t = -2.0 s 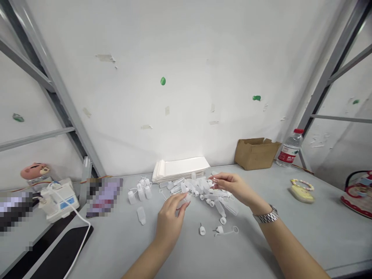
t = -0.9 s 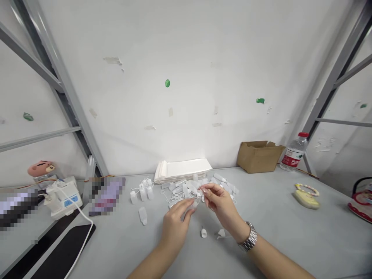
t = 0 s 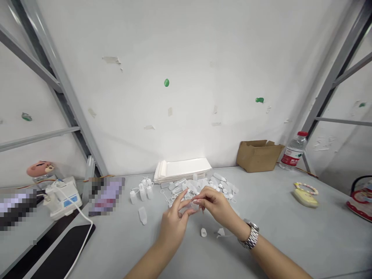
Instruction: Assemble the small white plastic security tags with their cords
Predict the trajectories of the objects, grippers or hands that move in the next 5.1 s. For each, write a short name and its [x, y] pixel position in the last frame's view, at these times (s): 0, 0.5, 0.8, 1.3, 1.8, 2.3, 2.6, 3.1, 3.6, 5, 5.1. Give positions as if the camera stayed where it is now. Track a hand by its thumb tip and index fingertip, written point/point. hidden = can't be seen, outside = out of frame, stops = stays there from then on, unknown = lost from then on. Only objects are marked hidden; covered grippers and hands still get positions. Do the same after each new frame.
small translucent plastic bottle with cord: [189, 207] [189, 206] [191, 211] [189, 205] [187, 205] [189, 206] [189, 200] [189, 202] [182, 199] stops
white cap with metal pin: [196, 202] [196, 203] [197, 211] [196, 207] [195, 203] [195, 203] [196, 196] [195, 200] [188, 193] [192, 195] [192, 195]
left hand: [189, 209]/[187, 190] [191, 209]/[188, 192] [191, 216]/[191, 194] [190, 209]/[189, 191] [193, 208]/[190, 193] [184, 210]/[191, 194] [185, 207]/[190, 192] [184, 207]/[194, 195] [183, 200]/[185, 186] [179, 203]/[190, 192] [178, 204]/[190, 192]
right hand: [196, 199]/[195, 203] [198, 203]/[193, 201] [200, 208]/[194, 213] [197, 198]/[201, 202] [199, 203]/[191, 200] [200, 202]/[196, 205] [199, 198]/[197, 197] [198, 198]/[199, 205] [208, 181]/[201, 185] [200, 193]/[197, 197] [202, 191]/[198, 198]

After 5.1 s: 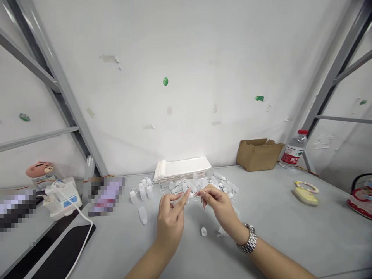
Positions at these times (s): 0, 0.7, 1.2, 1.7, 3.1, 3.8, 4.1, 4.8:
small translucent plastic bottle with cord: [184, 199] [187, 201] [187, 200] [187, 200] [190, 201] [191, 202] [191, 203] [180, 198]
white cap with metal pin: [191, 195] [193, 196] [194, 196] [193, 196] [194, 197] [195, 199] [195, 199] [184, 191]
left hand: [178, 203]/[190, 192] [180, 205]/[193, 192] [181, 205]/[193, 193] [181, 204]/[193, 192] [188, 207]/[193, 192] [189, 208]/[195, 194] [190, 208]/[195, 194] [185, 197]/[183, 190]
right hand: [201, 191]/[198, 198] [202, 189]/[199, 197] [200, 191]/[202, 202] [200, 190]/[200, 201] [203, 197]/[195, 188] [202, 191]/[201, 196] [201, 192]/[199, 198] [207, 183]/[200, 186]

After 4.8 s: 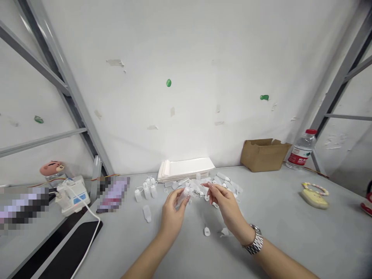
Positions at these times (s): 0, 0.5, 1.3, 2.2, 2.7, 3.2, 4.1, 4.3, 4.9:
small translucent plastic bottle with cord: [183, 198] [193, 203] [191, 202] [161, 190] stops
white cap with metal pin: [187, 191] [198, 200] [196, 197] [172, 190] [160, 187] stops
small translucent plastic bottle: hidden hidden hidden hidden hidden hidden [177, 203] [177, 204] [186, 197]
left hand: [187, 197]/[186, 189] [196, 206]/[197, 198] [192, 203]/[186, 186] [126, 186]/[117, 185] [124, 185]/[119, 184] [183, 201]/[184, 198] [177, 207]/[177, 204] [176, 209]/[176, 207] [189, 196]/[189, 194]
right hand: [210, 184]/[203, 186] [204, 193]/[203, 198] [197, 198]/[196, 189] [161, 192]/[162, 191] [162, 190]/[164, 181] [208, 186]/[204, 187] [193, 207]/[190, 201] [193, 206]/[190, 207] [208, 181]/[204, 179]

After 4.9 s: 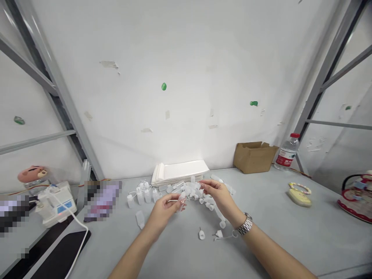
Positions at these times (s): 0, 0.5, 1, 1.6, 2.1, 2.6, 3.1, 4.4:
small translucent plastic bottle: [181, 201] [181, 204] [181, 206] [182, 200] [182, 200] [181, 198] [181, 201] [187, 206]
thin white cord with ring: [201, 186] [193, 191] [190, 198] [190, 197] [189, 199] [188, 199] [193, 208] [191, 204]
left hand: [184, 199]/[184, 198] [182, 197]/[187, 196] [182, 198]/[185, 197] [186, 201]/[183, 189] [185, 200]/[185, 191] [182, 200]/[183, 189] [182, 200]/[184, 194] [188, 210]/[192, 198]
right hand: [203, 184]/[199, 182] [197, 191]/[192, 185] [194, 196]/[193, 201] [194, 194]/[192, 199] [192, 199]/[190, 201] [192, 202]/[186, 202] [195, 195]/[190, 196] [189, 207]/[191, 204]

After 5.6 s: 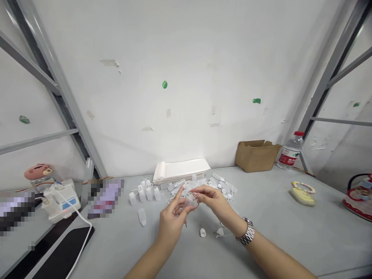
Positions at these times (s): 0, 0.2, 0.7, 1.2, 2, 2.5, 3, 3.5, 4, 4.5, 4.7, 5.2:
small translucent plastic bottle: [188, 202] [188, 204] [186, 202] [185, 205] [184, 205] [184, 205] [183, 206] [181, 208] [186, 206] [185, 207] [187, 203] [173, 196]
thin white cord with ring: [192, 197] [191, 199] [192, 194] [191, 197] [189, 198] [189, 198] [189, 200] [186, 201] [190, 199] [190, 201] [191, 196] [179, 193]
left hand: [191, 204]/[181, 186] [192, 205]/[181, 186] [191, 204]/[190, 191] [190, 205]/[188, 194] [188, 205]/[188, 194] [186, 203]/[187, 195] [186, 204]/[187, 197] [186, 204]/[186, 196] [192, 203]/[179, 186] [190, 204]/[179, 187] [189, 205]/[179, 187] [178, 193]/[174, 188]
right hand: [195, 194]/[191, 192] [193, 196]/[191, 200] [191, 199]/[191, 190] [196, 197]/[192, 199] [195, 200]/[189, 200] [195, 200]/[189, 200] [194, 202]/[188, 202] [193, 206]/[185, 202] [192, 198]/[190, 196] [190, 202]/[187, 201] [196, 194]/[191, 193] [208, 215]/[203, 215]

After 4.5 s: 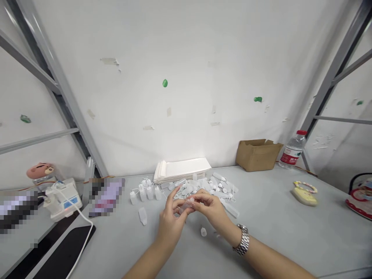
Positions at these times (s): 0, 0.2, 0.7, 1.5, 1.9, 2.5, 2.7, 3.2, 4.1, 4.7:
small translucent plastic bottle: [186, 206] [188, 202] [174, 195] [174, 196] [178, 195] [190, 200] [190, 202] [188, 206] stops
thin white cord with ring: [191, 200] [192, 196] [180, 192] [180, 192] [183, 192] [195, 199] [195, 201] [193, 205] stops
white cap with metal pin: [203, 232] [203, 232] [203, 232] [199, 230] [198, 216] [202, 194] [200, 197] [196, 202] stops
left hand: [191, 203]/[180, 186] [190, 204]/[180, 186] [179, 192]/[175, 187] [180, 193]/[176, 190] [183, 194]/[177, 191] [194, 205]/[191, 196] [196, 206]/[193, 198] [196, 208]/[194, 199] [196, 211]/[195, 200] [194, 209]/[190, 196]
right hand: [191, 202]/[188, 200] [197, 194]/[192, 192] [209, 215]/[204, 214] [200, 237]/[197, 231] [197, 222]/[198, 217] [202, 196]/[202, 195] [199, 199]/[200, 198] [197, 204]/[195, 200] [198, 206]/[197, 203] [196, 202]/[195, 204]

